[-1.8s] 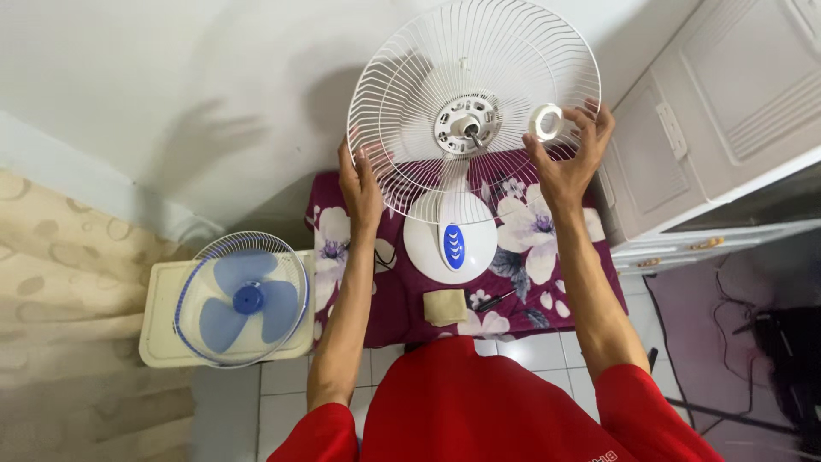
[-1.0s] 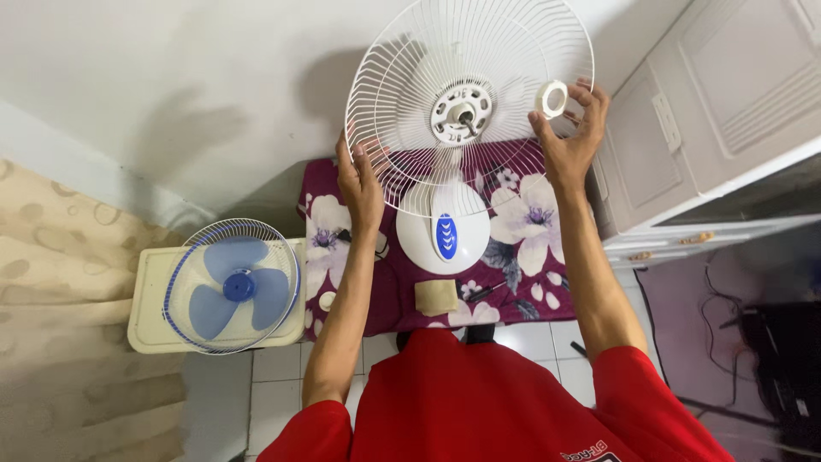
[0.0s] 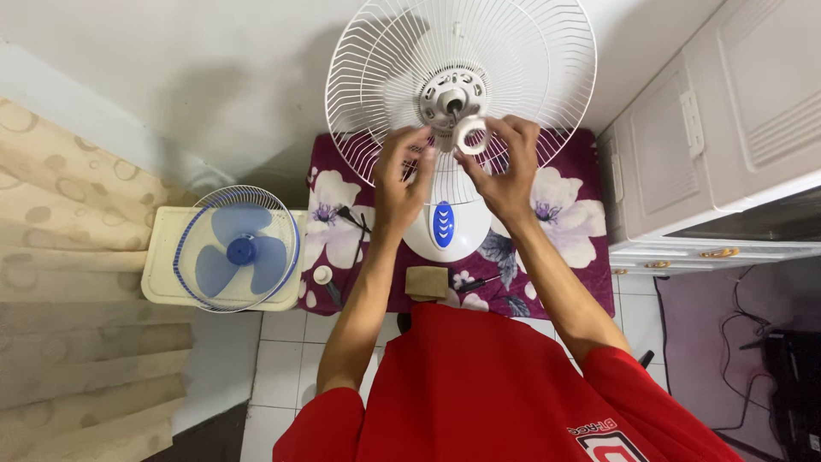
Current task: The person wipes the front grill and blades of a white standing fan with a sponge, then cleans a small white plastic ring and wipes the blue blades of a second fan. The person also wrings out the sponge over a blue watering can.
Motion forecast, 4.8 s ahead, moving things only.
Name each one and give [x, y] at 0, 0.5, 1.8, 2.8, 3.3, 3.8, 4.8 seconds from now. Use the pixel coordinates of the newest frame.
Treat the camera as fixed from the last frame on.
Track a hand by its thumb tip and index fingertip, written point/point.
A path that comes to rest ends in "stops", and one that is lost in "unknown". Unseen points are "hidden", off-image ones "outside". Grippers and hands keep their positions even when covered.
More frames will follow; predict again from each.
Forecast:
white plastic ring nut: [471, 133] [457, 117] [456, 110] stops
left hand: [429, 152]/[426, 133] [445, 133]/[445, 112] [441, 117]/[442, 99] [442, 121]/[442, 101] [441, 122]/[441, 103] [442, 122]/[442, 104] [439, 129]/[438, 108]
right hand: [458, 159]/[489, 123] [450, 140]/[467, 101] [452, 136]/[471, 116] [458, 131]/[484, 92] [456, 136]/[474, 99] [455, 143]/[478, 106] [455, 138]/[479, 107]

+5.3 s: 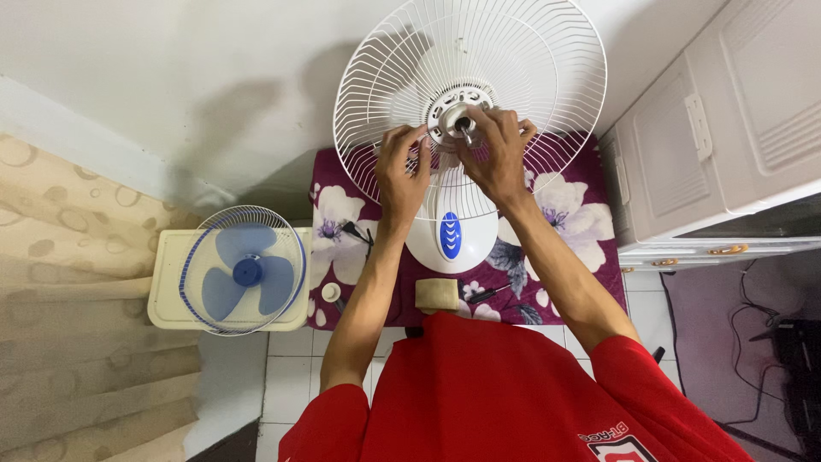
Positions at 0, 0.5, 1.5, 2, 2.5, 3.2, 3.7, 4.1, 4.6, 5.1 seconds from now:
left hand: [427, 142]/[425, 126] [432, 151]/[425, 128] [436, 155]/[427, 123] [439, 154]/[428, 124] [439, 156]/[428, 124] [437, 157]/[427, 126] [438, 157]/[427, 125] stops
right hand: [458, 146]/[469, 114] [454, 144]/[471, 124] [454, 150]/[474, 108] [446, 140]/[474, 106] [446, 142]/[472, 107] [446, 139]/[474, 111] [443, 140]/[472, 105] [439, 130]/[479, 122] [467, 148]/[469, 130] [465, 143]/[479, 143]

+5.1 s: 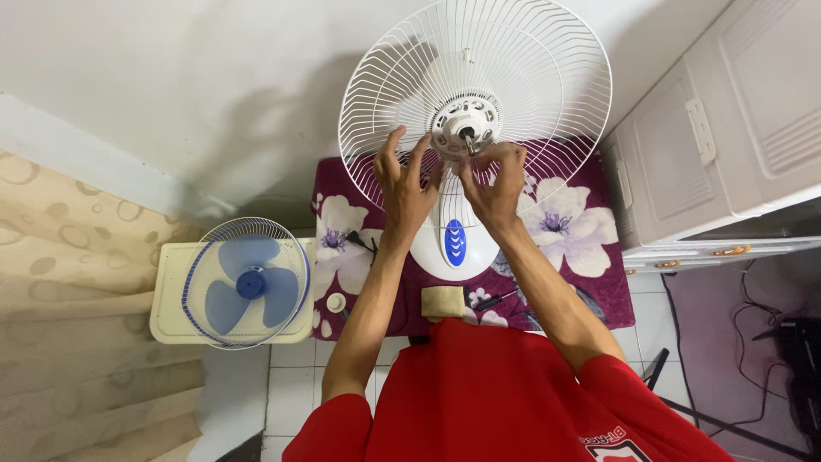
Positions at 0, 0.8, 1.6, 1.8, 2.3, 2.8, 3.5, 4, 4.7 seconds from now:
white standing fan body: [454, 223] [454, 223] [454, 223] [454, 223] [454, 223] [454, 223] [454, 223] [457, 214] [457, 207]
left hand: [444, 167]/[427, 136] [442, 165]/[429, 138] [448, 166]/[434, 138] [450, 165]/[433, 137] [448, 168]/[432, 139] [447, 168]/[433, 140] [376, 175]/[338, 171] [368, 160]/[382, 154] [367, 156]/[381, 150]
right hand: [464, 152]/[478, 152] [466, 154]/[483, 149] [458, 148]/[475, 156] [456, 153]/[474, 149] [460, 150]/[473, 156] [460, 149]/[474, 148] [560, 131]/[607, 120] [570, 144]/[547, 142] [573, 136]/[546, 138]

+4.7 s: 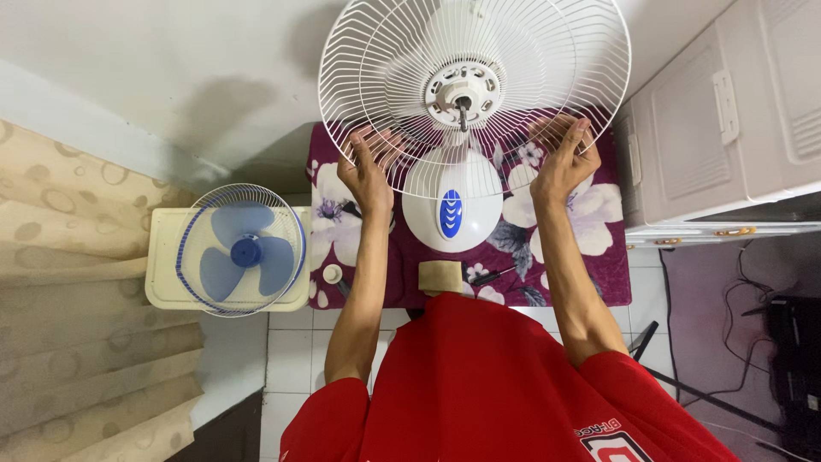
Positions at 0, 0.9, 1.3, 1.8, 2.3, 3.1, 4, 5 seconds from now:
white wire fan grill: [471, 80] [473, 71] [483, 65] [489, 129] [489, 129] [489, 129] hidden hidden
yellowish sponge cloth: [440, 276] [440, 276] [440, 276] [440, 276] [442, 296] [362, 419] outside outside
left hand: [355, 135]/[372, 127] [355, 129]/[369, 119] [375, 139]/[371, 126] [425, 255]/[416, 241] [438, 289]/[435, 275] [400, 388]/[378, 370] outside outside
right hand: [583, 121]/[553, 121] [584, 105]/[555, 104] [572, 119]/[565, 107] [483, 243]/[484, 237] [458, 289]/[453, 271] [384, 357]/[388, 332] outside outside

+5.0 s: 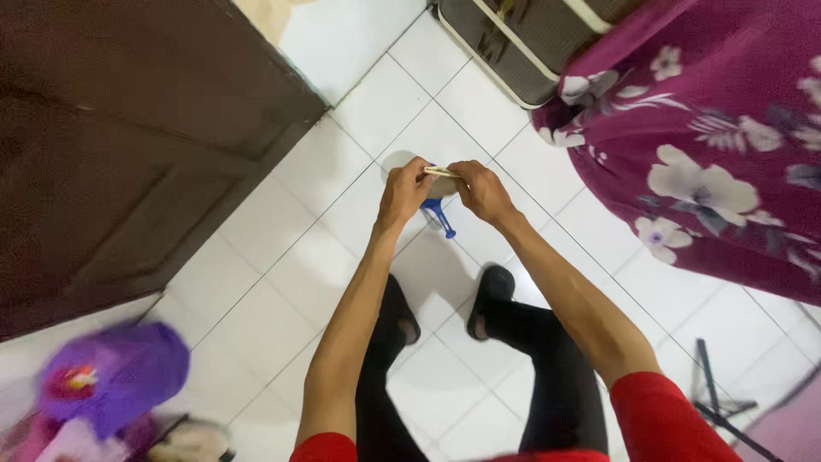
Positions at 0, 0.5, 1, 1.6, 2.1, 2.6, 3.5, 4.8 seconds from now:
left hand: [432, 175]/[429, 169] [421, 182]/[426, 174] [421, 195]/[423, 196] [427, 165]/[427, 165] [426, 167]/[426, 167] [432, 164]/[429, 163] [428, 178]/[427, 165] [433, 193]/[430, 178]
right hand: [458, 181]/[451, 169] [442, 185]/[435, 179] [437, 194]/[437, 194] [447, 168]/[444, 165] [443, 170]/[444, 165] [445, 164]/[445, 156] [439, 165]/[434, 162] [439, 183]/[439, 176]

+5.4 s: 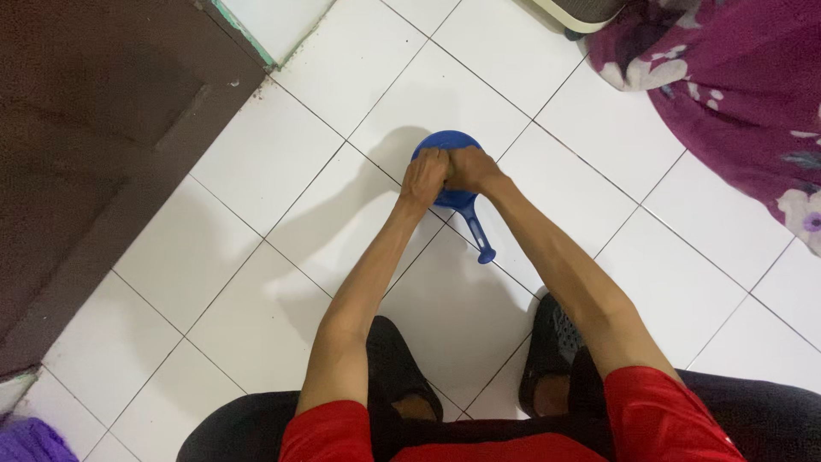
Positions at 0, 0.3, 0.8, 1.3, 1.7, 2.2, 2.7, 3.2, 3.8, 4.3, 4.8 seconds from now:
left hand: [435, 171]/[441, 160] [438, 171]/[439, 168] [441, 170]/[439, 174] [438, 175]/[448, 157] [451, 168]/[450, 165] [441, 171]/[439, 174] [454, 176]/[450, 175] [444, 170]/[446, 155] [438, 177]/[438, 179] [445, 183]/[442, 184] [454, 184]/[448, 164]
right hand: [445, 185]/[451, 169] [449, 175]/[452, 168] [450, 171]/[454, 169] [455, 185]/[458, 164] [455, 195]/[463, 186] [448, 169]/[458, 169] [457, 164]/[459, 158] [454, 188]/[458, 156] [452, 180]/[460, 176] [454, 171]/[458, 169] [457, 178]/[454, 155]

